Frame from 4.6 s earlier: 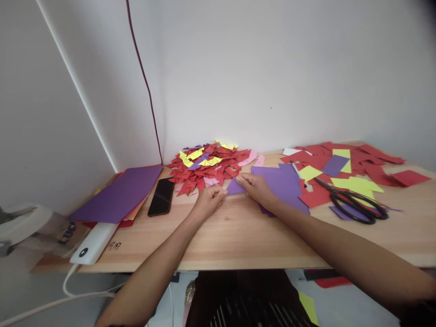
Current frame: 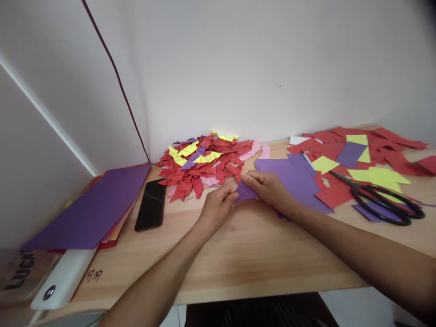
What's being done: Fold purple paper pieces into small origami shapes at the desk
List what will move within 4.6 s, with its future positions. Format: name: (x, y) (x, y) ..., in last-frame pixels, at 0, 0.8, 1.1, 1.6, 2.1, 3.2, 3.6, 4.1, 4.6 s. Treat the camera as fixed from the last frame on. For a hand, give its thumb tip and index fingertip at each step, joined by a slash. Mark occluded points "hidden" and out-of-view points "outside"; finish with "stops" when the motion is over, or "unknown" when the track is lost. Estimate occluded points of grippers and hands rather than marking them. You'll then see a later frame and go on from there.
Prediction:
small folded purple paper: (245, 192) (242, 189) (236, 207) (232, 194) (230, 185) (231, 189) (232, 191) (233, 193) (237, 195)
left hand: (238, 195)/(233, 205) (233, 189)/(230, 198) (234, 190)/(233, 199) (229, 186)/(227, 184) (226, 182)/(225, 175) (228, 184)/(226, 176) stops
right hand: (243, 177)/(256, 188) (243, 178)/(253, 188) (233, 194)/(245, 203) (239, 183)/(253, 196) (245, 175)/(246, 188) (239, 186)/(234, 185) (240, 188)/(232, 186) (239, 193)/(229, 183) (240, 188)/(243, 194)

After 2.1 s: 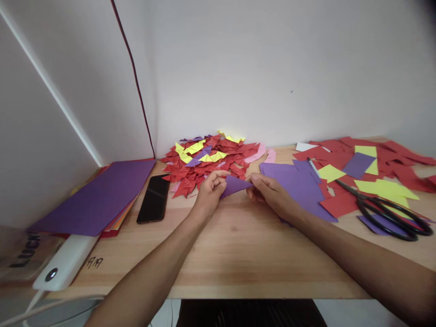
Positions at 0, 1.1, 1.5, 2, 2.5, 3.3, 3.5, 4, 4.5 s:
small folded purple paper: (234, 185) (235, 189) (237, 191) (237, 193) (241, 196) (226, 183) (226, 184) (229, 186) (233, 187)
right hand: (251, 176)/(250, 190) (244, 187)/(239, 186) (245, 188)/(237, 186) (243, 193)/(234, 183) (244, 189)/(246, 194) (241, 194)/(232, 192) (243, 194)/(235, 192) (244, 189)/(245, 191) (246, 186)/(248, 191)

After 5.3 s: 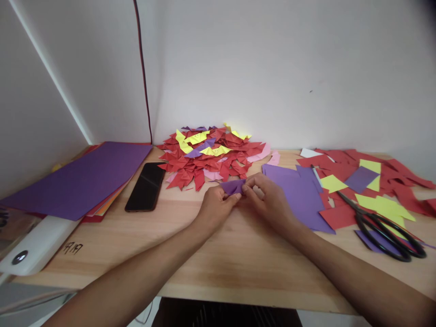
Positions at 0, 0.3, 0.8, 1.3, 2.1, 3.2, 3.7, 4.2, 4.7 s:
small folded purple paper: (233, 187) (232, 186) (234, 188) (235, 186) (235, 182) (234, 181) (235, 181) (234, 184) (234, 200)
left hand: (241, 195)/(241, 198) (242, 193)/(245, 193) (240, 197)/(238, 194) (237, 191)/(234, 195) (240, 187)/(239, 186) (238, 185)/(237, 185) (241, 188)/(239, 186) (235, 189)/(235, 191) (226, 193)/(228, 191)
right hand: (246, 186)/(247, 193) (245, 187)/(246, 188) (245, 188)/(245, 192) (252, 182)/(247, 182) (246, 184)/(249, 189) (244, 184)/(249, 188) (245, 183)/(252, 187) (253, 177)/(251, 166) (243, 198)/(246, 202)

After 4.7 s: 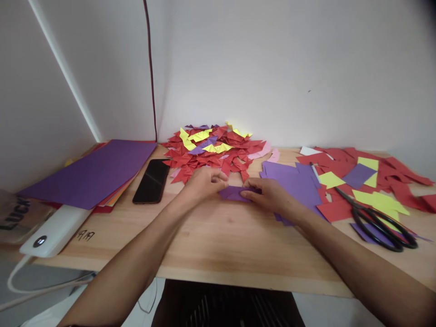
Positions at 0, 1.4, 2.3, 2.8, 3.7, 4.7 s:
left hand: (227, 187)/(229, 185) (233, 212)/(236, 204) (233, 217)/(237, 206) (231, 216)/(235, 207) (230, 218)/(235, 209) (231, 219)/(234, 213)
right hand: (243, 192)/(246, 196) (243, 218)/(237, 206) (238, 229)/(233, 207) (242, 228)/(239, 208) (240, 229)/(239, 207) (238, 213)/(236, 200)

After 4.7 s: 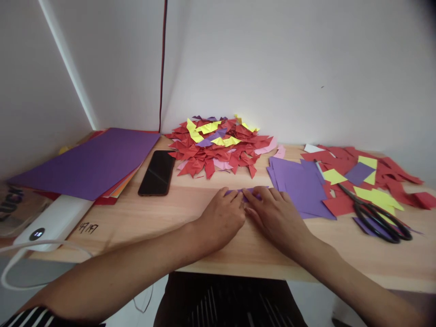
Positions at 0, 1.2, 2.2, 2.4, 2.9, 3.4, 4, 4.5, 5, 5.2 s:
right hand: (249, 206)/(245, 193) (247, 216)/(247, 203) (250, 215)/(248, 202) (253, 215)/(253, 201) (251, 216)/(250, 204) (245, 203)/(242, 194) (252, 214)/(252, 201) (256, 210)/(254, 198) (252, 214)/(251, 198) (257, 215)/(257, 199)

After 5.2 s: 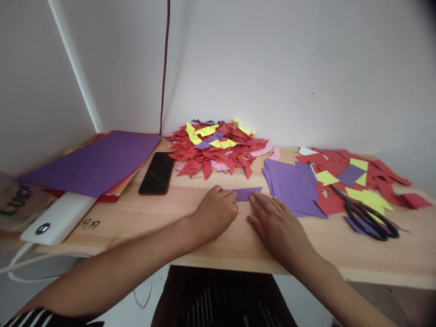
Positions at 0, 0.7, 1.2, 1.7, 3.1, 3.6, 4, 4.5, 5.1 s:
small folded purple paper: (243, 193) (242, 197) (242, 199) (239, 200) (241, 216) (240, 217) (241, 218) (240, 216) (231, 212)
left hand: (233, 208)/(233, 210) (238, 216)/(240, 205) (236, 218)/(239, 209) (233, 221)/(238, 210) (241, 239)/(241, 217) (233, 245)/(232, 221) (241, 248)/(239, 223) (236, 245)/(237, 223) (231, 235)/(231, 221)
right hand: (253, 214)/(252, 199) (251, 219)/(252, 204) (247, 219)/(242, 205) (240, 220)/(236, 204) (249, 242)/(248, 213) (251, 247)/(250, 217) (262, 248)/(257, 219) (261, 255)/(254, 225) (242, 238)/(238, 212)

